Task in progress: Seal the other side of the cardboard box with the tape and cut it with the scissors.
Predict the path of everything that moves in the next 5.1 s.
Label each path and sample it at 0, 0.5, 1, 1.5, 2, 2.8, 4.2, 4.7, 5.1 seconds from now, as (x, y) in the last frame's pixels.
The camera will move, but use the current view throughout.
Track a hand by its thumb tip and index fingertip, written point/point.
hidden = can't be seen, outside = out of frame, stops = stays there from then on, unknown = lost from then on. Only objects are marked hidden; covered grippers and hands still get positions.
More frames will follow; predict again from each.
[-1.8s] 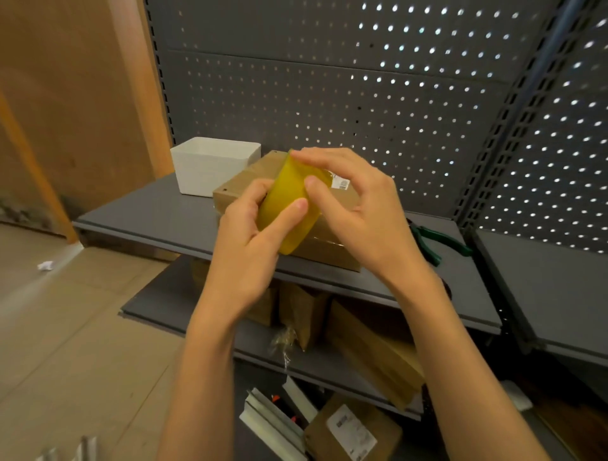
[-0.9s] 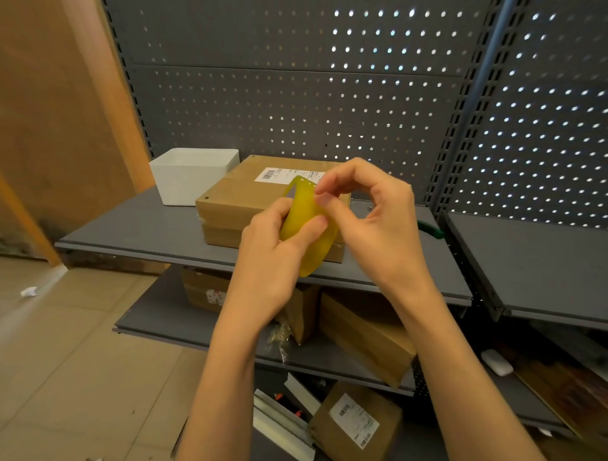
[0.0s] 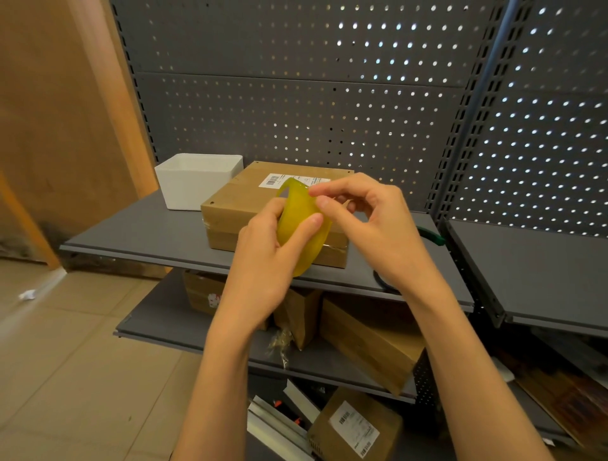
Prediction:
yellow packing tape roll: (304, 226) (308, 229) (304, 231) (322, 254) (321, 285) (324, 268) (328, 256) (323, 283) (322, 283)
left hand: (322, 211)/(320, 200) (331, 219)/(329, 200) (323, 218)/(325, 199) (342, 239)/(339, 226) (338, 250)/(340, 260) (337, 220)/(339, 244) (340, 222)/(341, 233) (336, 242)/(336, 260) (337, 238)/(309, 244)
right hand: (318, 198)/(305, 190) (324, 200)/(315, 187) (316, 212)/(314, 201) (337, 201)/(337, 211) (331, 233)/(337, 234) (337, 185)/(340, 188) (335, 210)/(316, 198) (328, 217)/(317, 200) (327, 216)/(319, 198)

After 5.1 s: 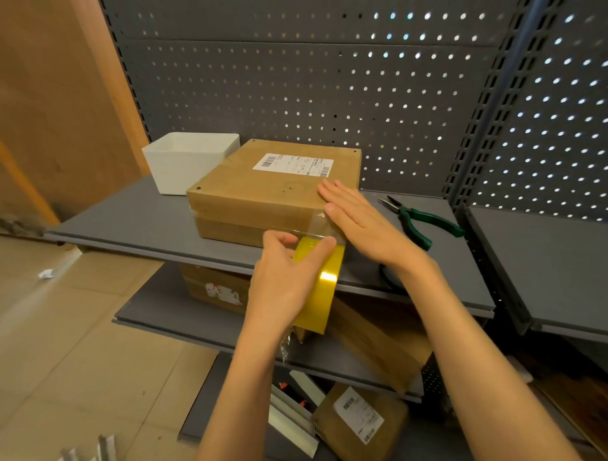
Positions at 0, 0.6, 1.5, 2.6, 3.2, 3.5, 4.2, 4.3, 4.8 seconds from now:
black-handled scissors: (388, 274) (388, 274) (403, 253) (441, 272) (427, 275) (423, 275) (414, 265) (410, 263) (400, 253)
left hand: (335, 232)/(303, 238) (319, 223)/(311, 225) (321, 220)/(317, 227) (326, 216)/(315, 222) (320, 218)/(314, 226) (319, 221)/(320, 228) (316, 219)/(324, 225) stops
right hand: (327, 205)/(318, 184) (328, 202)/(321, 180) (401, 251)/(415, 256) (422, 291)/(424, 275) (407, 290)/(410, 280) (404, 291)/(406, 282) (396, 280)/(394, 274) (393, 277)/(391, 272) (379, 265)/(385, 273)

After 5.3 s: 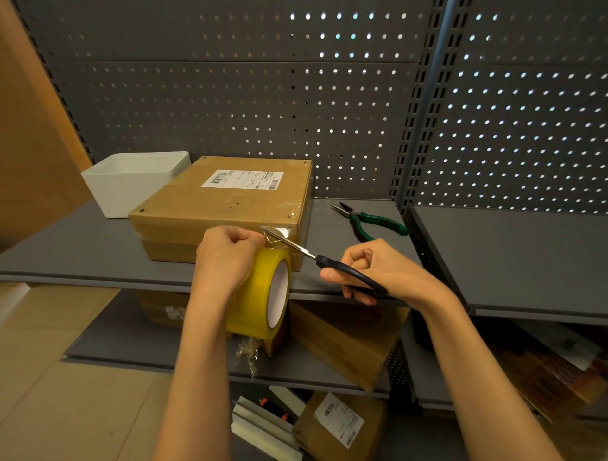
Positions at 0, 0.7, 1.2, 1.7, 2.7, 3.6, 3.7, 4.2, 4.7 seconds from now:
yellow packing tape roll: (259, 293) (260, 296) (261, 298) (254, 301) (217, 293) (125, 270) (95, 260) (85, 241) (77, 235)
black-handled scissors: (328, 263) (326, 269) (324, 276) (311, 278) (340, 256) (316, 254) (313, 254) (295, 253) (295, 253)
left hand: (261, 231)/(268, 235) (260, 233)/(262, 241) (257, 238)/(254, 243) (242, 243)/(237, 275) (214, 247)/(204, 266) (125, 254)/(123, 264) (99, 247)/(96, 255) (100, 240)/(97, 237) (86, 223)/(101, 205)
right hand: (321, 275)/(337, 284) (318, 282)/(333, 290) (317, 291)/(331, 295) (304, 294)/(320, 296) (345, 256)/(355, 251) (289, 205)/(289, 199) (268, 199)/(268, 193) (189, 211)/(195, 205) (211, 214)/(216, 210)

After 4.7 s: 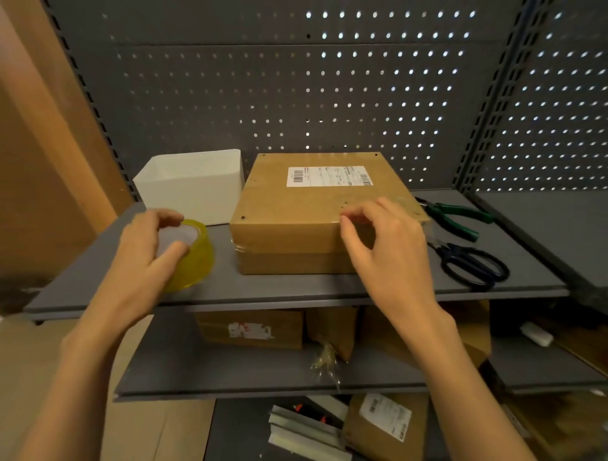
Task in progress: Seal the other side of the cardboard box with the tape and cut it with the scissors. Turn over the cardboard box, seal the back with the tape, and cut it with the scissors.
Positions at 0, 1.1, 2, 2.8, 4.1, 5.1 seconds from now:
yellow packing tape roll: (179, 255) (202, 255) stops
flat cardboard box with white shipping label: (325, 207) (325, 207) (325, 207) (325, 207) (360, 147) (383, 134)
left hand: (187, 238)/(189, 216) (399, 196)/(404, 191) (409, 232)/(400, 194) (345, 206)/(314, 185) (276, 200)/(205, 218) (314, 231)/(316, 211)
right hand: (345, 216)/(342, 212) (438, 191)/(405, 196) (414, 229)/(406, 201) (431, 208)/(427, 184) (455, 200)/(421, 187) (507, 170)/(493, 173)

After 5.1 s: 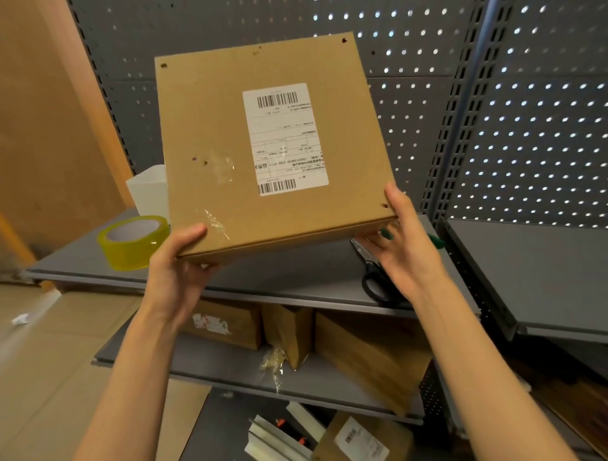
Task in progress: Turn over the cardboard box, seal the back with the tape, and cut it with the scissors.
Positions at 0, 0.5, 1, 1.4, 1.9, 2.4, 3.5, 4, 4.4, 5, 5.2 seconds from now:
yellow packing tape roll: (134, 241) (134, 241) (134, 241) (134, 241) (134, 241) (134, 241) (134, 241) (134, 241) (130, 239) (97, 234) (108, 237)
flat cardboard box with white shipping label: (275, 152) (268, 130) (285, 163) (278, 199) (272, 222) (270, 216) stops
left hand: (204, 225)/(216, 211) (315, 216)/(283, 200) (197, 212)/(216, 199) (185, 211)/(206, 208) (200, 210)/(214, 213) (203, 202)/(218, 207) (147, 225)/(142, 228) (134, 233)/(131, 227) (146, 248)/(143, 244) (111, 233)/(113, 238) (122, 236)/(131, 236)
right hand: (385, 189)/(370, 190) (311, 212)/(316, 199) (406, 177)/(390, 177) (361, 202)/(347, 201) (347, 210)/(338, 213) (343, 207)/(336, 211) (265, 214)/(266, 203) (174, 214)/(180, 206) (165, 217)/(171, 211) (115, 220)/(117, 201) (119, 224)/(126, 208)

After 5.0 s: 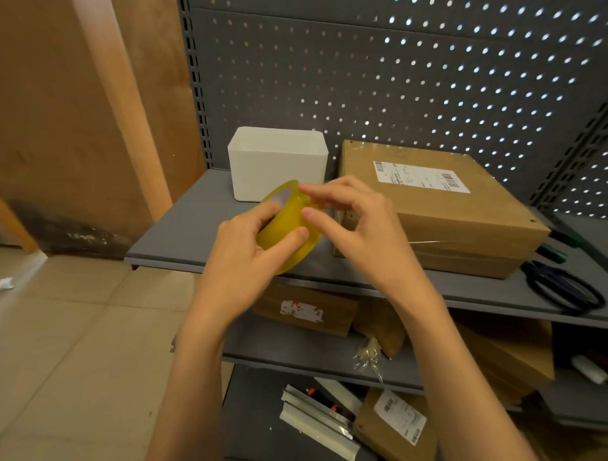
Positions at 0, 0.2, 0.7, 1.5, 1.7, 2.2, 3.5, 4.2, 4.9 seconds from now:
yellow packing tape roll: (288, 226) (304, 232) (310, 244) (354, 258) (353, 261) (367, 273) (388, 264) (368, 259) (384, 254)
left hand: (308, 226)/(302, 232) (325, 231)/(321, 230) (334, 227)/(329, 228) (377, 238)/(370, 237) (375, 242)/(369, 240) (395, 254)/(378, 251) (431, 224)/(419, 238) (401, 216)/(398, 230) (405, 217)/(396, 227)
right hand: (304, 209)/(297, 183) (316, 215)/(312, 193) (324, 207)/(322, 213) (368, 213)/(382, 167) (371, 219)/(368, 203) (382, 233)/(375, 232) (395, 141)/(393, 155) (354, 168)/(361, 178) (348, 179)/(355, 171)

